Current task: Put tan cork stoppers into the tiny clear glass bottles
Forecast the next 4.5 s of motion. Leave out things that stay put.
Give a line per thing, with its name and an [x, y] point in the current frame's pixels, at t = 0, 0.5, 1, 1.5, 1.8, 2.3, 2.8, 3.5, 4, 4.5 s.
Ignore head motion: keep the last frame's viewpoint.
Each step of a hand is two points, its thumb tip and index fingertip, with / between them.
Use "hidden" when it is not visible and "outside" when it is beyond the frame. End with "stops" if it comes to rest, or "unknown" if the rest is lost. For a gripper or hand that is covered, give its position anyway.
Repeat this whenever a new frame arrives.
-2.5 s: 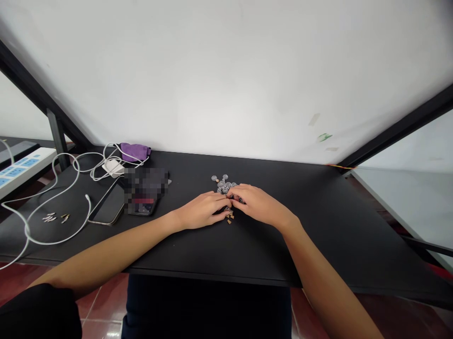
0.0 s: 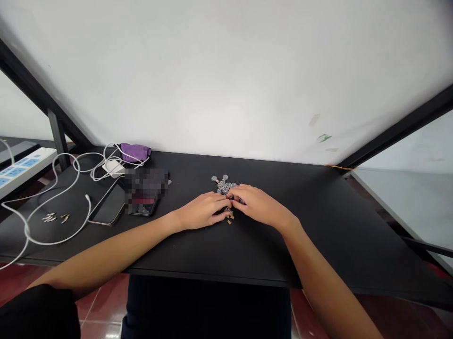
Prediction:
left hand: [230, 213]/[230, 213] [230, 213]/[230, 213] [230, 213]/[231, 213] [230, 212]/[231, 214] [229, 212]/[231, 213] [218, 191]/[223, 190] [217, 189]/[222, 188] [216, 191]/[219, 191] stops

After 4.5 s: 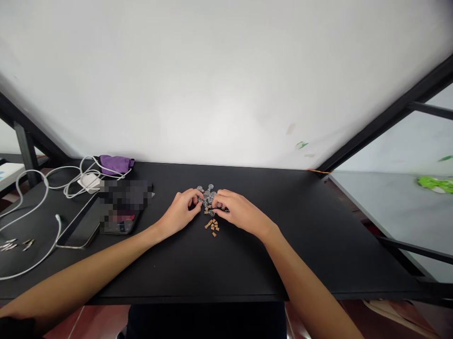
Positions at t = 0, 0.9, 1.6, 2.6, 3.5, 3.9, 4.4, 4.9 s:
left hand: [200, 203]/[203, 201] [208, 218]/[204, 219] [211, 218]/[207, 220] stops

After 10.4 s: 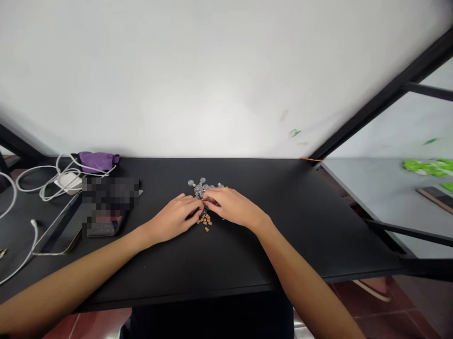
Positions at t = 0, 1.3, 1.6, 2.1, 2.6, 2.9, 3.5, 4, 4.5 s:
right hand: [208, 202]/[212, 208] [200, 193]/[200, 198] [202, 195]/[200, 201] stops

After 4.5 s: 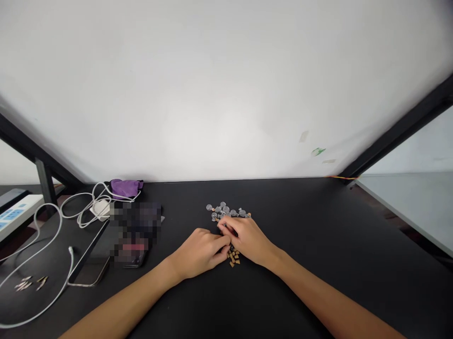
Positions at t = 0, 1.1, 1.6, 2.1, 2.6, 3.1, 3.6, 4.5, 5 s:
tiny clear glass bottle: hidden [226, 233] [223, 226] [219, 227] [220, 227] [220, 228] [220, 226] [218, 228] [220, 232]
left hand: [227, 244]/[222, 251] [227, 246]/[224, 252] [223, 237]/[226, 242] [223, 238]/[216, 240] [224, 237]/[221, 234] [224, 239]/[218, 237] [222, 238]/[218, 238] [223, 241]/[211, 243] [223, 242]/[213, 245]
right hand: [224, 225]/[222, 233] [229, 228]/[241, 238] [224, 223]/[239, 235] [222, 227]/[228, 231] [224, 226]/[224, 232] [223, 226]/[224, 233] [223, 227]/[224, 233] [220, 228]/[222, 238] [222, 229]/[226, 239]

